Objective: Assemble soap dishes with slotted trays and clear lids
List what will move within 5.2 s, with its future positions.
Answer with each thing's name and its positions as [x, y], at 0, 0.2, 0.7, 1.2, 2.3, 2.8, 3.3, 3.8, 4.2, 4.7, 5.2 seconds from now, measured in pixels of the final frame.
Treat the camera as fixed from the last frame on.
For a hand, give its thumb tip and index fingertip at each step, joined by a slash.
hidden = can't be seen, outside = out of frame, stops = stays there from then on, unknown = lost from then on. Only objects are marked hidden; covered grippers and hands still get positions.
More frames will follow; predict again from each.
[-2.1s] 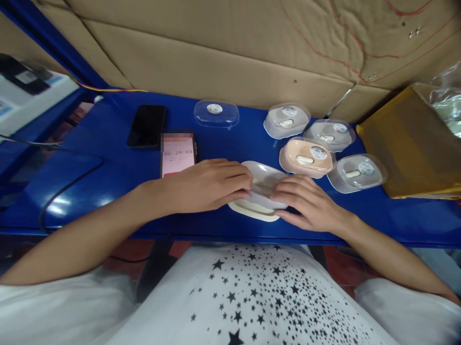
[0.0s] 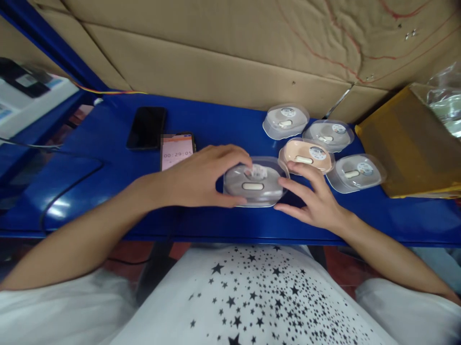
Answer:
grey slotted tray: [253, 188] [252, 188] [250, 186] [234, 126] [235, 119] stops
clear lid with sticker: [256, 177] [253, 182] [250, 179] [234, 117] [235, 110] stops
peach slotted tray: [305, 158] [305, 158] [305, 158] [301, 159] [258, 183] [260, 179] [244, 147] stops
cream soap dish base: hidden hidden hidden hidden [260, 204] [252, 196] stops
clear lid with sticker: [308, 152] [308, 152] [308, 152] [307, 152] [274, 164] [281, 154] stops
grey slotted tray: [354, 174] [354, 174] [354, 174] [354, 174] [354, 174] [354, 174] [339, 176] [327, 174] [324, 189] [309, 178] [345, 154]
clear lid with sticker: [359, 169] [359, 169] [359, 169] [359, 169] [359, 169] [359, 169] [345, 167] [333, 168] [316, 156] [319, 151] [319, 151]
left hand: [244, 195]/[250, 168] [241, 205]/[244, 180] [238, 201]/[244, 172] [231, 154]/[238, 133] [250, 203]/[255, 193] [252, 185]/[256, 183] [235, 155]/[241, 151] [237, 158]/[240, 156] [237, 160]/[241, 158] [237, 161]/[240, 160] [237, 164]/[240, 160]
right hand: [277, 205]/[273, 182] [275, 207]/[265, 191] [273, 205]/[260, 185] [305, 166]/[309, 160] [295, 170]/[292, 162] [276, 206]/[267, 183] [329, 161]/[333, 154] [326, 182]/[316, 157] [315, 168]/[319, 166] [313, 192]/[300, 177] [372, 149]/[354, 148]

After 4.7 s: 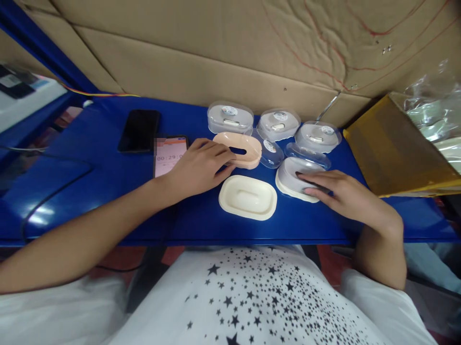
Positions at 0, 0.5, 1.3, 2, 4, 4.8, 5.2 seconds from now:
grey slotted tray: [230, 122] [230, 122] [230, 122] [232, 119] [221, 113] [226, 126] [215, 118]
clear lid with sticker: [230, 113] [230, 113] [230, 113] [232, 110] [231, 99] stops
grey slotted tray: [301, 179] [334, 156] [297, 163] [300, 173] stops
grey slotted tray: [278, 127] [278, 127] [278, 127] [278, 127] [277, 125] [273, 129] [275, 115]
clear lid with sticker: [279, 119] [279, 119] [279, 119] [279, 119] [281, 114] [280, 111] [279, 108]
grey slotted tray: [317, 139] [317, 139] [317, 139] [317, 143] [317, 149] stops
clear lid with sticker: [321, 132] [321, 132] [321, 132] [321, 137] hidden [335, 135] [335, 135]
left hand: [232, 164]/[234, 162] [232, 166]/[235, 163] [231, 160]/[239, 156] [235, 114]/[233, 106] [216, 121]/[220, 117] [234, 132]/[239, 131] [225, 156]/[231, 158]
right hand: [305, 193]/[293, 178] [357, 151]/[341, 150] [298, 178]/[293, 170] [330, 135]/[322, 132] [276, 131]/[274, 112] [273, 139]/[267, 135] [277, 115]/[271, 115]

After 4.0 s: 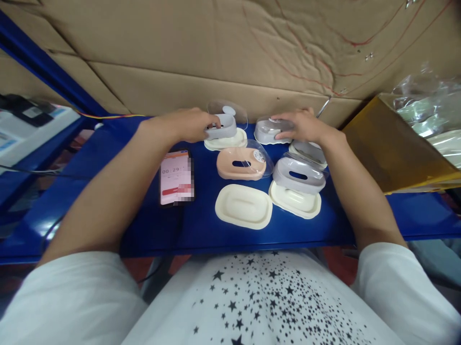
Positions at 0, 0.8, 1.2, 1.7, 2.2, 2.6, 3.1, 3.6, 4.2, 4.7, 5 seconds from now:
grey slotted tray: [220, 126] [225, 138] [213, 131] stops
peach slotted tray: [241, 164] [241, 164] [238, 166] [238, 165] [237, 166] [238, 165] [233, 161] [221, 165] [217, 162] stops
grey slotted tray: [299, 175] [299, 175] [299, 175] [299, 175] [290, 177] [299, 177] [299, 177] [302, 170] [309, 178] [309, 178] [300, 172]
grey slotted tray: [272, 132] [269, 137] [270, 124] [287, 124] [296, 134] stops
left hand: [216, 133]/[219, 128] [232, 142]/[237, 141] [224, 165]/[231, 167] [230, 173]/[244, 170] [235, 191]/[250, 173] [233, 183]/[238, 170] [241, 210]/[248, 193] [236, 188]/[242, 175] [237, 201]/[246, 178] [232, 184]/[241, 167] [241, 222]/[254, 203]
right hand: [272, 138]/[270, 121] [270, 146]/[264, 142] [271, 124]/[267, 124] [295, 111]/[293, 110] [282, 167]/[276, 166] [261, 199]/[253, 182] [266, 190]/[259, 169] [273, 181]/[270, 161] [261, 205]/[253, 189] [261, 218]/[255, 198] [283, 192]/[297, 195]

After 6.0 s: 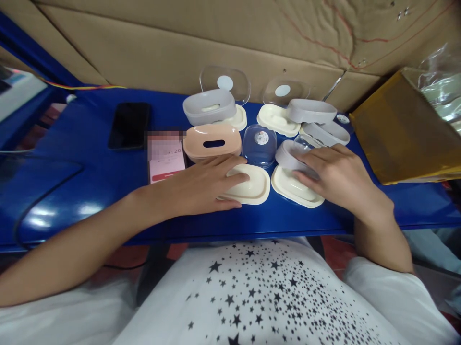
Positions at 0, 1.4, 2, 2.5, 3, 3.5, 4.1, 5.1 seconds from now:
peach slotted tray: [212, 143] [212, 143] [212, 143] [212, 143] [212, 143] [212, 143] [212, 143] [219, 152]
cream soap dish base: [243, 184] [246, 216] [246, 216] [246, 216] [246, 216] hidden hidden hidden
clear lid with sticker: [259, 145] [259, 145] [262, 150] [265, 146] [251, 184] [245, 196] [246, 178] [263, 130]
grey slotted tray: [295, 158] [245, 185] [246, 195] [246, 196] [246, 197] [245, 204] [246, 185] [263, 137]
left hand: [238, 201]/[247, 179] [230, 205]/[229, 191] [246, 181]/[244, 164] [253, 186]/[265, 160] [236, 209]/[259, 156] [232, 220]/[253, 176] [236, 197]/[254, 161] [222, 171]/[221, 166]
right hand: [295, 171]/[293, 158] [263, 212]/[258, 199] [274, 165]/[271, 164] [262, 167]/[265, 146] [272, 208]/[267, 186] [268, 217]/[254, 201] [268, 195]/[253, 179] [283, 160]/[275, 152]

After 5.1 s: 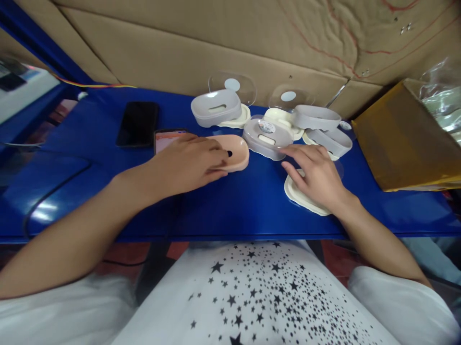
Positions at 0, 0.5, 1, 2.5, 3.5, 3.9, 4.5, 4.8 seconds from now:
grey slotted tray: [216, 107] [216, 107] [216, 107] [216, 107] [216, 107] [214, 106] [216, 126] [216, 121]
peach slotted tray: [224, 153] [240, 180] [246, 163] [248, 173] [259, 190] [310, 163] stops
cream soap dish base: [305, 196] [306, 194] [282, 191] [249, 192] hidden hidden hidden hidden
clear lid with sticker: [333, 168] [333, 168] [333, 168] [297, 171] [259, 184] [314, 157] [318, 152] [318, 152]
grey slotted tray: [316, 118] [316, 118] [316, 118] [316, 118] [316, 118] [316, 118] [317, 122] [331, 117]
left hand: [226, 171]/[225, 167] [229, 200]/[244, 176] [235, 185]/[247, 159] [230, 189]/[244, 177] [246, 205]/[261, 160] [221, 147]/[223, 112] [218, 151]/[224, 137] [212, 135]/[213, 133]
right hand: [286, 163]/[279, 155] [287, 187]/[280, 180] [285, 188]/[279, 186] [295, 190]/[287, 159] [267, 210]/[253, 178] [308, 176]/[309, 152] [329, 138]/[328, 119] [330, 132]/[332, 122]

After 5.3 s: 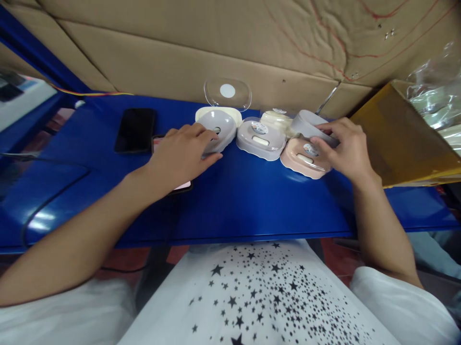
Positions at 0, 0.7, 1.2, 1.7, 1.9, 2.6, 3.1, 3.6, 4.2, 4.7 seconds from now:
grey slotted tray: [214, 131] [215, 124] [254, 180] [263, 174] [272, 172] [248, 178] [247, 182] [253, 185] stops
cream soap dish base: [222, 114] [222, 114] [222, 114] [216, 128] [224, 149] [242, 197] hidden hidden hidden hidden
grey slotted tray: [313, 127] [324, 129] [329, 132] [329, 132] [329, 132] [329, 132] [329, 132] [321, 131] [316, 130] [316, 127]
left hand: [221, 153]/[218, 142] [214, 151]/[221, 132] [244, 198]/[249, 189] [220, 151]/[221, 133] [219, 164]/[224, 160] [232, 197]/[250, 167] [232, 202]/[248, 171] [237, 201]/[251, 177] [240, 201]/[249, 172] [241, 201]/[245, 179]
right hand: [312, 138]/[314, 130] [327, 134]/[328, 124] [286, 172]/[280, 157] [266, 194]/[259, 182] [270, 187]/[266, 176] [259, 203]/[244, 189] [267, 194]/[248, 182] [325, 136]/[325, 129] [320, 138]/[319, 129] [316, 138]/[316, 127]

